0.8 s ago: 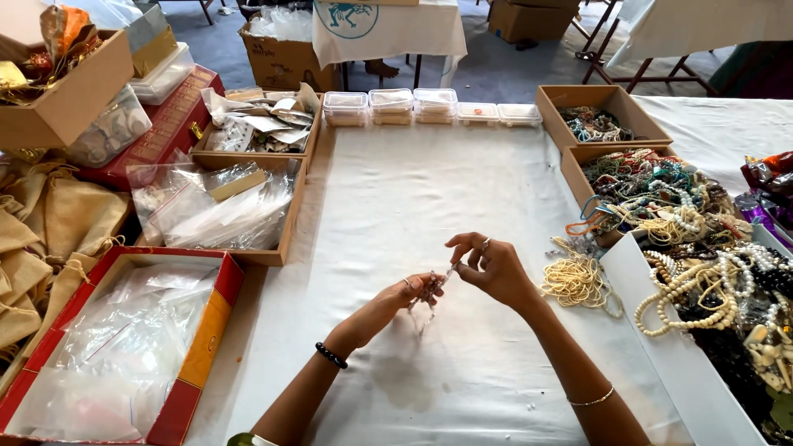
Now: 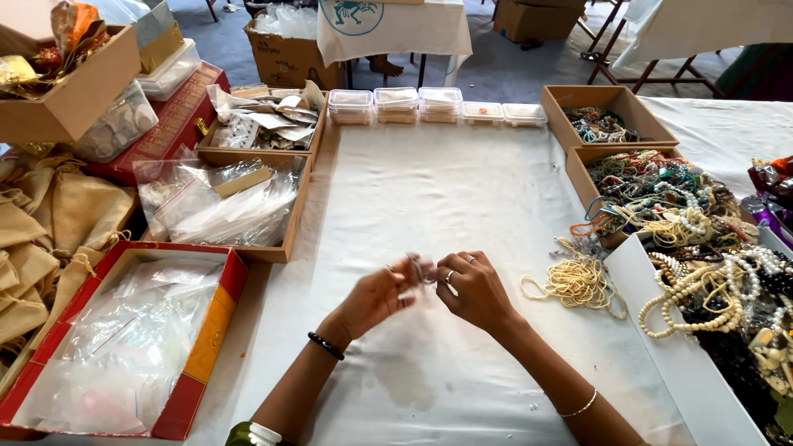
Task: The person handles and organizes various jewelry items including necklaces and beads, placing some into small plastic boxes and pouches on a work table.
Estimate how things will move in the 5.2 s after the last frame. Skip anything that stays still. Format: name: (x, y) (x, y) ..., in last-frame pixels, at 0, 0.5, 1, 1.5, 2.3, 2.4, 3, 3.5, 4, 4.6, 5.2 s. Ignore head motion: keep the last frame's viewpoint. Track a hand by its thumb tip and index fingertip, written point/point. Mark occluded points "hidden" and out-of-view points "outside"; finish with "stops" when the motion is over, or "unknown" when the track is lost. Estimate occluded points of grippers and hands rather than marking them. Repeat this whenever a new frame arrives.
small greyish-pink bead necklace: (421, 271) (423, 295) (419, 275) (418, 280) (421, 280) (420, 279) (432, 272) (455, 273) (451, 278) (451, 279) (427, 273)
small clear plastic pouch: hidden hidden hidden hidden hidden hidden hidden hidden hidden (138, 285) (292, 249)
left hand: (396, 271)/(419, 255) (408, 284)/(434, 289) (417, 283)/(420, 255) (424, 288)/(425, 276) (419, 286)/(414, 269) (420, 286)/(415, 271) (363, 252)/(357, 239) (124, 271)/(124, 267) (107, 312)/(105, 301) (120, 297)/(124, 293) (298, 257)/(292, 245)
right hand: (440, 281)/(433, 276) (441, 274)/(443, 270) (427, 290)/(427, 282) (426, 283)/(427, 269) (432, 283)/(425, 260) (434, 280)/(425, 257) (446, 266)/(432, 254) (470, 266)/(459, 259) (465, 271)/(451, 264) (466, 271)/(451, 265) (440, 281)/(425, 275)

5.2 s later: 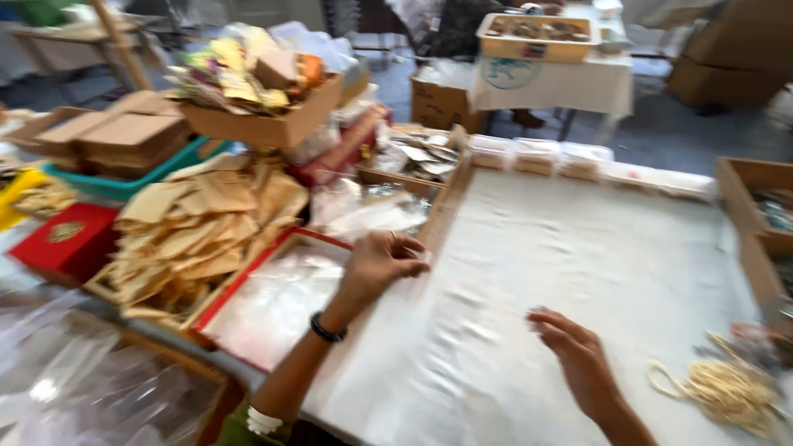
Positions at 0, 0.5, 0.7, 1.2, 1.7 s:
small greyish-pink bead necklace: (537, 317) (559, 327) (549, 325) (561, 320) hidden
small clear plastic pouch: (420, 259) (542, 327) (538, 331) (548, 336) (550, 340)
left hand: (424, 267)/(421, 256) (550, 318)/(537, 317) (542, 320)/(531, 317) (550, 332)/(538, 330) (540, 364)/(562, 309)
right hand: (549, 328)/(534, 318) (531, 336)/(543, 324) (538, 336)/(538, 325) (548, 339)/(552, 330) (547, 334)/(559, 344)

